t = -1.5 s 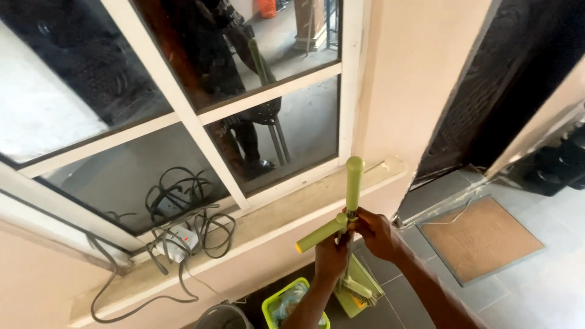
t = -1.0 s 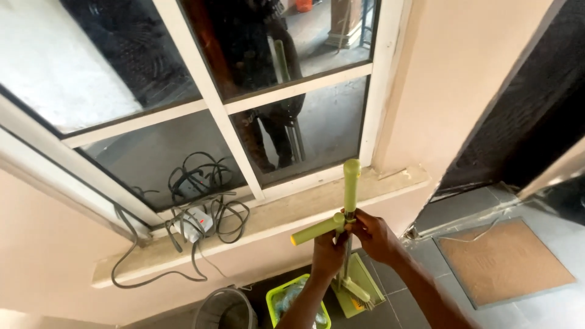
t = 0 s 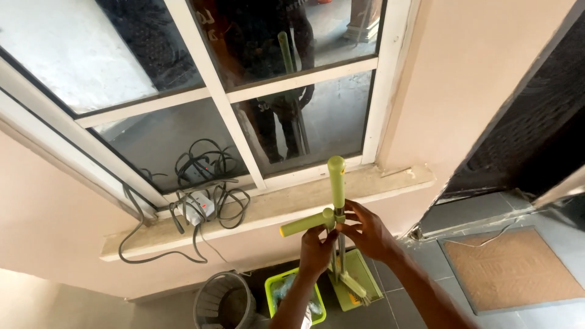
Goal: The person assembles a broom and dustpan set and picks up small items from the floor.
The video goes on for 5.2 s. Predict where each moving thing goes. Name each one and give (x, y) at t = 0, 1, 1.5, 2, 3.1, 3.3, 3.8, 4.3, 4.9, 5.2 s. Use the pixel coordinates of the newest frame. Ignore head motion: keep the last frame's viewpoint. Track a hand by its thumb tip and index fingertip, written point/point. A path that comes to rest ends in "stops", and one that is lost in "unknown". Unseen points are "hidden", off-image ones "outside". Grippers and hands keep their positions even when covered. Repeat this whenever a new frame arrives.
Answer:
green broom with metal pole: (341, 236) (351, 214) stops
green long-handled dustpan: (354, 280) (376, 275) stops
left hand: (336, 229)/(334, 221) (364, 220)/(368, 219) (390, 181)/(397, 175) (386, 162)/(400, 155) (361, 164)/(382, 157) (364, 161)/(384, 155) (381, 147)/(402, 140) (444, 226)/(441, 175) (413, 236)/(407, 182) (415, 233)/(407, 179)
right hand: (339, 226)/(340, 201) (433, 231)/(421, 225) (510, 211)/(484, 200) (561, 202)/(522, 183) (568, 219)/(528, 201) (573, 220)/(533, 201) (560, 191)/(522, 177) (460, 203)/(473, 179) (439, 220)/(458, 195) (442, 216)/(461, 192)

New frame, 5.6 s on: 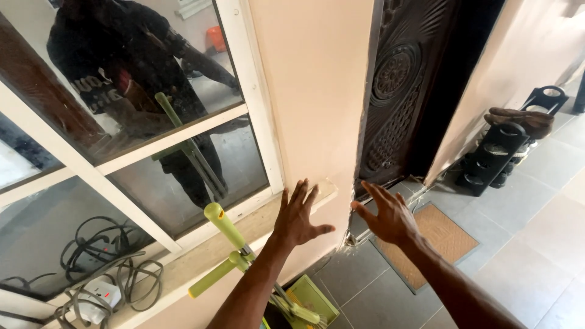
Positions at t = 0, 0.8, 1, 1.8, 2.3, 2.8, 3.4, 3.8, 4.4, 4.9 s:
left hand: (335, 233)/(314, 186) (257, 186)/(288, 163) (252, 198)/(281, 174) (248, 210)/(274, 189) (249, 209)/(276, 187) (281, 190)/(299, 171) (340, 214)/(330, 178) (353, 239)/(336, 184) (346, 246)/(331, 190) (349, 243)/(331, 187)
right hand: (356, 205)/(365, 183) (441, 172)/(403, 159) (440, 184)/(407, 171) (437, 195)/(408, 182) (439, 194)/(408, 182) (426, 182)/(395, 176) (376, 200)/(376, 180) (361, 218)/(371, 190) (360, 226)/(371, 195) (360, 217)/(370, 187)

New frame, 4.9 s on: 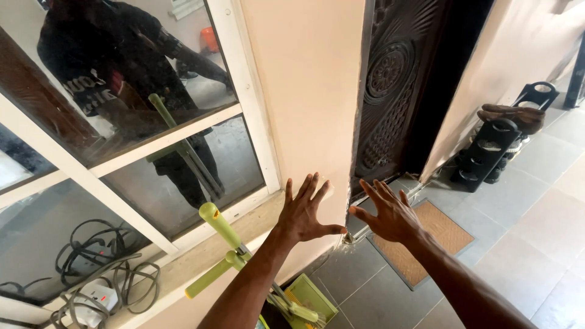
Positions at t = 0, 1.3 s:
left hand: (343, 237)/(326, 183) (244, 186)/(278, 160)
right hand: (354, 212)/(364, 183) (444, 178)/(402, 163)

